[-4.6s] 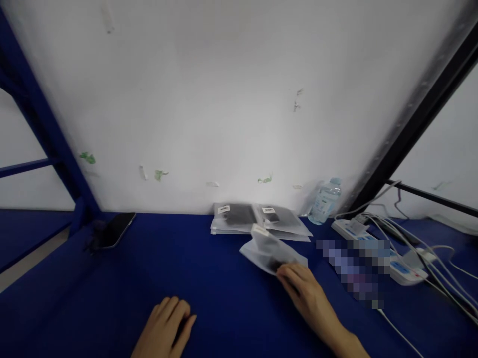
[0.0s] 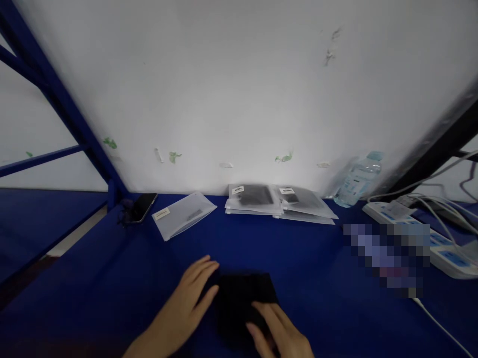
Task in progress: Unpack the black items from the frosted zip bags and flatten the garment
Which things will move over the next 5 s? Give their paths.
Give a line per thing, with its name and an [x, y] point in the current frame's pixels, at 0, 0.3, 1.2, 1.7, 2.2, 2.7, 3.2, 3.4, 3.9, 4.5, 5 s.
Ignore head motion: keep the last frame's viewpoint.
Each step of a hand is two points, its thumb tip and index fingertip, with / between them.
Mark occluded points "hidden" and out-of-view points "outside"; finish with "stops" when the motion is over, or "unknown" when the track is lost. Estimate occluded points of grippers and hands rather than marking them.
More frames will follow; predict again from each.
frosted zip bag with barcode label: [305, 202] [305, 202] [305, 202] [305, 202] [305, 202] [305, 202] [305, 202] [305, 202] [305, 202] [300, 200] [314, 206]
black garment: hidden [259, 288] [241, 265] [233, 273] [232, 297] [221, 292] [219, 278] [221, 275] [228, 276] [204, 258] [204, 258]
black garment: hidden hidden hidden hidden hidden hidden hidden hidden hidden [295, 199] [314, 207]
left hand: [205, 278]/[213, 259] [225, 291]/[226, 265] [187, 259]/[190, 250] [166, 302]/[175, 298] [156, 311]/[169, 298] [167, 288]/[181, 273] [180, 231]/[185, 225] [194, 259]/[198, 238] [199, 288]/[206, 255] stops

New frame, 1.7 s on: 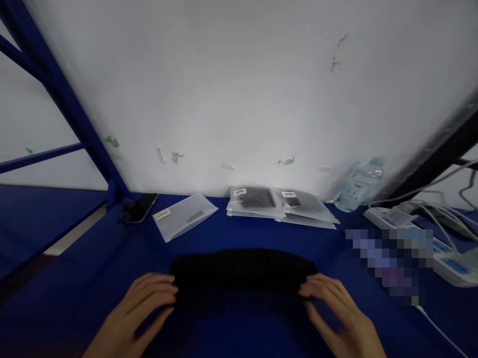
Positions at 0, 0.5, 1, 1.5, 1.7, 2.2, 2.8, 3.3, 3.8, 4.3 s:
frosted zip bag with barcode label: [306, 206] [306, 206] [306, 206] [306, 206] [306, 206] [306, 206] [303, 204] [318, 211] [277, 271] [280, 277]
black garment: [243, 278] [238, 303] [227, 297] [226, 283] [229, 280] [236, 281] [210, 262] stops
black garment: hidden hidden hidden hidden hidden hidden [298, 203] [317, 211] [275, 272] [275, 277]
left hand: [168, 305]/[177, 301] [158, 315]/[171, 301] [168, 290]/[182, 275] [183, 232]/[187, 227] [196, 262]/[201, 240] [200, 291]/[208, 258] [200, 290]/[208, 258] [200, 289]/[207, 258] [228, 301]/[233, 267] [236, 310]/[241, 316]

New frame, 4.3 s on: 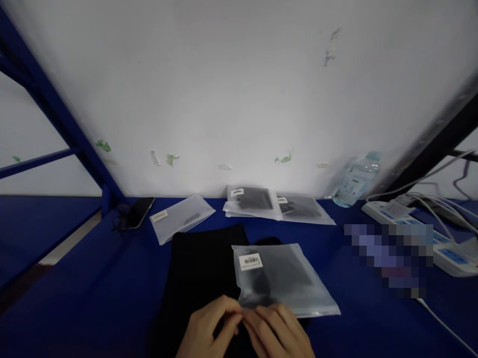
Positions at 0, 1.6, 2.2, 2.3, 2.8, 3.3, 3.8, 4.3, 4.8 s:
frosted zip bag with barcode label: [281, 279] [279, 277] [280, 277] [280, 278] [279, 276] [235, 237] [174, 212] [197, 213] [186, 212]
black garment: [276, 278] [274, 275] [272, 275] [272, 276] [270, 282] [253, 293] stops
left hand: [238, 315]/[243, 321] [248, 313]/[248, 317] [243, 259]/[243, 275] [246, 260]/[245, 275] [242, 257]/[249, 265] [206, 229]/[213, 226] [153, 210]/[151, 204] [178, 232]/[177, 225] [181, 229]/[184, 226]
right hand: [251, 318]/[239, 310] [287, 329]/[274, 305] [280, 295]/[270, 274] [273, 295]/[271, 265] [279, 293]/[266, 274] [257, 319]/[244, 298] [241, 330]/[246, 296] [244, 319]/[242, 292] [243, 318]/[240, 291]

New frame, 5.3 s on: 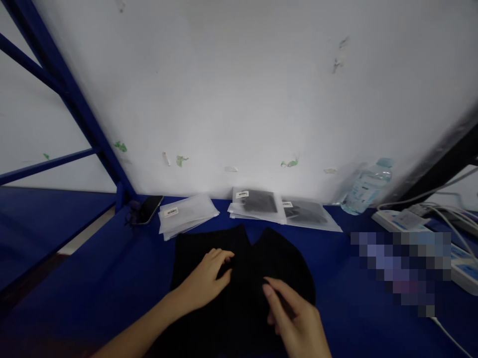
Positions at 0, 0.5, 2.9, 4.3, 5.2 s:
black garment: [252, 288] [274, 291] [236, 303] [243, 276] [238, 299]
left hand: [231, 269]/[238, 259] [247, 295]/[242, 281] [166, 324]/[179, 307] [207, 279]/[212, 248] [198, 269]/[206, 250]
right hand: [264, 287]/[258, 280] [312, 274]/[321, 260] [302, 300]/[291, 289] [286, 235]/[283, 231] [238, 212]/[234, 211]

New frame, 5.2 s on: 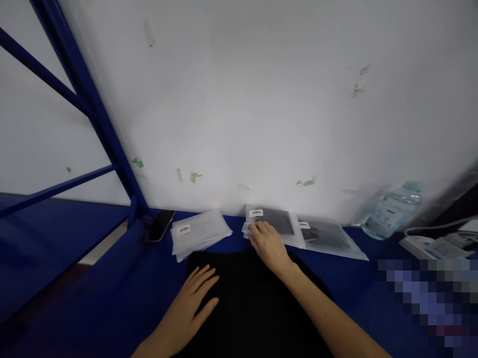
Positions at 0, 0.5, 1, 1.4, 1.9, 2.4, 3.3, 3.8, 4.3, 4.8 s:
frosted zip bag with barcode label: [274, 224] [276, 238] [270, 286] [269, 286] [268, 289] [267, 285] [267, 285] [264, 295] [226, 256] [200, 230]
black garment: [276, 222] [268, 236] [268, 284] [268, 282] [267, 284] [266, 284] [265, 284] [260, 302] [255, 314] [248, 327]
left hand: [214, 298]/[221, 276] [227, 282]/[239, 291] [253, 320]/[253, 356] [250, 324]/outside [235, 314]/[227, 354] [239, 311]/[232, 351] [238, 311]/[231, 348] [236, 295]/[251, 313] unknown
right hand: [254, 234]/[250, 232] [268, 256]/[258, 249] unknown

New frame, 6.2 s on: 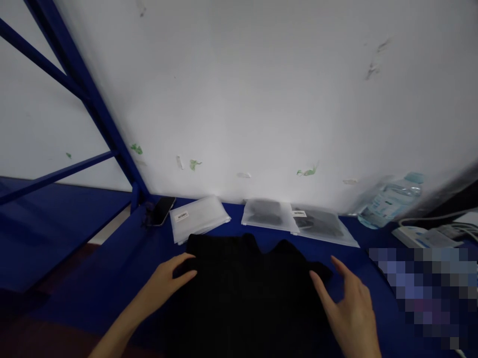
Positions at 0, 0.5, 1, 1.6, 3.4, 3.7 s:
frosted zip bag: [267, 214] [267, 214] [267, 214] [267, 214] [266, 216] [262, 250]
black garment: [252, 278] [240, 300] [238, 309] [233, 288] [255, 284] [255, 284]
black garment: [267, 213] [267, 213] [267, 213] [267, 213] [269, 217] [267, 251]
left hand: [195, 267]/[199, 256] [160, 304]/[171, 303] [165, 310]/[182, 287] [192, 243]/[195, 230] [210, 259]/[213, 240] [233, 249]/[236, 253]
right hand: [310, 273]/[324, 256] [309, 312]/[303, 300] unknown

